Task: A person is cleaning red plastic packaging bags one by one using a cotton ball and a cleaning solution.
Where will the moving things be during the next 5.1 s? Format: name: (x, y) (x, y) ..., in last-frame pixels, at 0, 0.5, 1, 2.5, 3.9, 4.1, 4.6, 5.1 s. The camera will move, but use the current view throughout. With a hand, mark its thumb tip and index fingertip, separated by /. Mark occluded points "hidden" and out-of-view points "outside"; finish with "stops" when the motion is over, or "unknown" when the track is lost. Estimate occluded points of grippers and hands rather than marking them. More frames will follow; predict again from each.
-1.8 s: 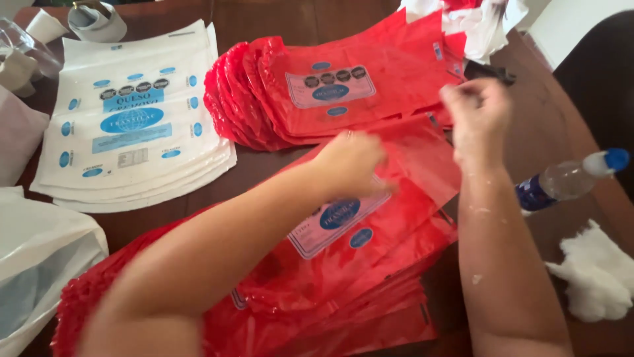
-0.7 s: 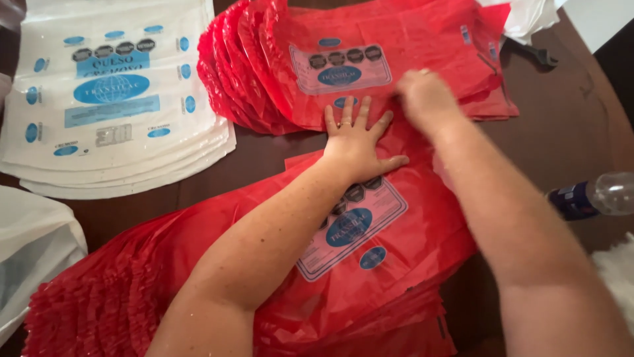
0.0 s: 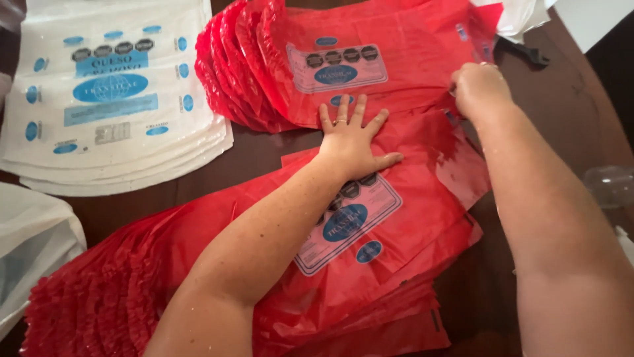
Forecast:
red plastic cheese bag: (374, 193) (374, 188) (376, 182) (407, 90) (432, 86) (435, 79) (397, 81) (397, 81)
small stained cotton ball: hidden (472, 58) (486, 116) (438, 130) (433, 132) (436, 130) (440, 128) (442, 135)
left hand: (404, 156)/(386, 110) (402, 158)/(385, 113) (389, 144)/(369, 122) (337, 170)/(303, 136) (363, 123)/(360, 126) (366, 111)/(363, 113) (331, 151)/(358, 116) (338, 356)/(353, 296)
right hand: (463, 92)/(454, 91) (463, 88)/(462, 89) (491, 115)/(491, 102) (435, 130)/(439, 121) (429, 133)/(432, 126) (431, 134)/(433, 128) (443, 131)/(442, 120) (438, 136)/(446, 132)

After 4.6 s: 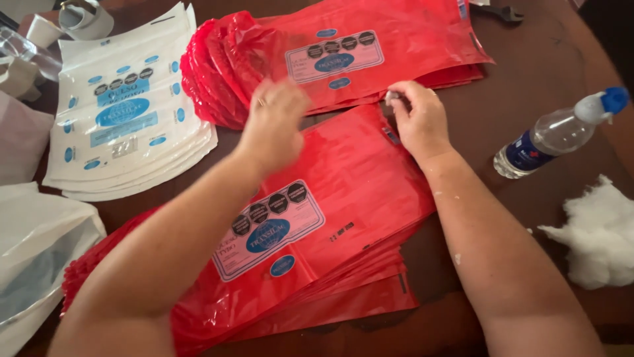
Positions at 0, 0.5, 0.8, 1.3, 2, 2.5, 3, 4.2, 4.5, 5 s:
small stained cotton ball: (392, 98) (376, 102) (310, 201) (353, 218) (338, 229) (348, 223) (353, 218) (382, 210) (390, 208) (434, 208)
left hand: (289, 133)/(310, 99) (304, 313)/(314, 259) (316, 314)/(323, 256) (318, 309)/(321, 256) (317, 306)/(338, 252) (321, 315)/(342, 255) (320, 319)/(343, 257) (320, 320)/(343, 257) (319, 319)/(341, 255) (255, 313)/(255, 275)
right hand: (395, 100)/(392, 90) (375, 104)/(377, 98) (313, 204)/(315, 200) (361, 217)/(358, 208) (344, 238)/(340, 231) (362, 234)/(345, 224) (363, 230)/(355, 222) (362, 232)/(347, 224) (392, 212)/(386, 206) (441, 213)/(451, 212)

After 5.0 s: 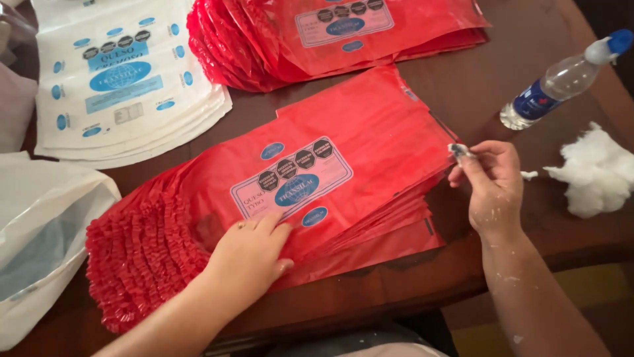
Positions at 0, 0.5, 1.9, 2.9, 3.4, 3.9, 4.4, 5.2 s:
red plastic cheese bag: (325, 167) (328, 180) (328, 173) stops
small stained cotton ball: (460, 152) (459, 162) (364, 214) (371, 225) (371, 222) (415, 173) hidden hidden
left hand: (287, 267)/(286, 230) (284, 258)/(281, 256) (363, 228)/(357, 223) (363, 230)/(361, 221) (357, 229)/(348, 224) (358, 241)/(360, 216) (358, 238)/(361, 211) (354, 237)/(361, 210)
right hand: (465, 156)/(476, 153) (459, 177)/(459, 168) (369, 224)/(371, 216) (382, 226)/(380, 210) (375, 227)/(376, 217) (414, 182)/(418, 175) (412, 171)/(394, 165) (379, 174)/(360, 178)

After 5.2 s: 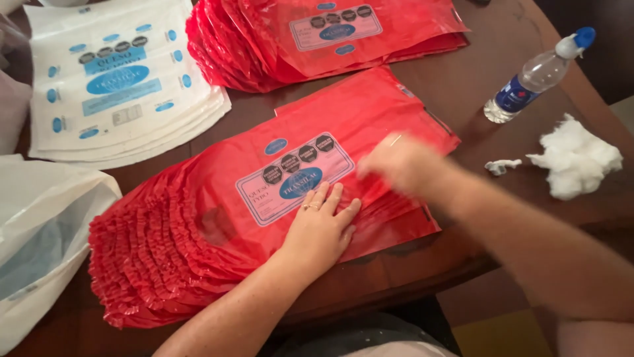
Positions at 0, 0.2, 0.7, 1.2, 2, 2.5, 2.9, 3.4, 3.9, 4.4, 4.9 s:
red plastic cheese bag: (325, 165) (325, 165) (325, 165) (325, 165) (329, 161) (363, 73) outside (363, 28) (362, 25) (353, 31) (353, 31)
small stained cotton ball: hidden hidden (427, 164) (415, 170) (394, 180) outside outside (425, 57) (416, 64) (416, 65) (427, 60)
left hand: (354, 228)/(359, 203) (354, 230)/(359, 203) (354, 226)/(360, 207) (354, 224)/(360, 204) (267, 228)/(277, 216) (268, 86)/(282, 77) (314, 82)/(330, 58) (299, 71)/(299, 79) (354, 71)/(343, 55) (342, 93)/(337, 66) (344, 218)/(346, 189)
right hand: (376, 167)/(357, 171) (391, 166)/(376, 168) (431, 169)/(427, 164) (398, 165)/(389, 162) (402, 178)/(395, 179) outside outside (428, 61)/(431, 53) (420, 65)/(422, 57) (421, 66)/(421, 57) (433, 61)/(428, 54)

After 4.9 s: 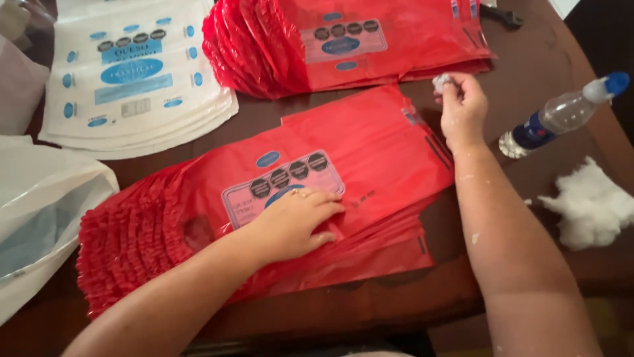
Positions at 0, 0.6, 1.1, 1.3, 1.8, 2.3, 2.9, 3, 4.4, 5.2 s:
small stained cotton ball: (442, 83) (376, 195) (355, 201) (369, 195) (364, 207) (353, 211) (369, 208) (372, 208) (403, 188) (364, 195)
left hand: (334, 240)/(341, 210) (359, 219)/(376, 174) (349, 232)/(383, 182) (350, 233)/(381, 181) (350, 234)/(386, 179) (350, 235)/(383, 181) (351, 236)/(382, 182) (350, 235)/(384, 182) (390, 202)/(389, 183) (344, 237)/(376, 165)
right hand: (448, 85)/(444, 76) (383, 199)/(378, 190) (358, 210)/(354, 203) (379, 197)/(375, 186) (373, 208)/(364, 202) (360, 208)/(350, 202) (365, 205)/(352, 202) (383, 203)/(371, 200) (404, 191)/(406, 182) (365, 199)/(364, 187)

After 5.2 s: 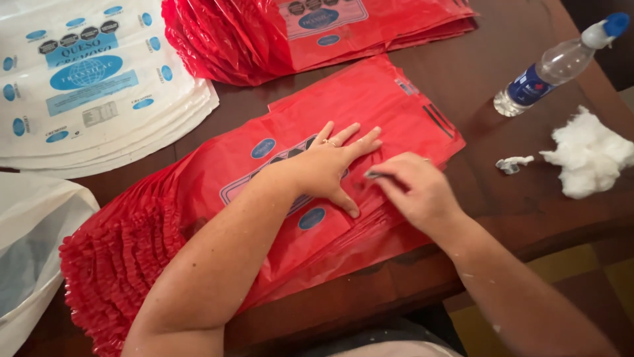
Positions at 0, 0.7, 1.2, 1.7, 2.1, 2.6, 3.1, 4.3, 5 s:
red plastic cheese bag: (317, 165) (317, 165) (317, 165) (317, 165) (317, 165) (317, 165) (317, 165) (309, 154) (307, 153)
small stained cotton ball: (371, 175) (374, 170) (376, 167) (386, 152) (372, 165) (396, 142) (391, 147) (414, 140) (334, 169)
left hand: (358, 221)/(379, 141) (353, 219)/(372, 133) (359, 219)/(376, 133) (360, 218)/(377, 133) (359, 217)/(375, 133) (361, 220)/(377, 132) (358, 219)/(374, 130) (341, 147)/(356, 125) (328, 145)/(361, 139)
right hand: (372, 178)/(370, 166) (364, 180)/(358, 178) (385, 166)/(380, 164) (393, 156)/(391, 151) (378, 166)/(375, 164) (402, 143)/(400, 140) (398, 148)/(399, 146) (418, 141)/(417, 135) (339, 165)/(333, 159)

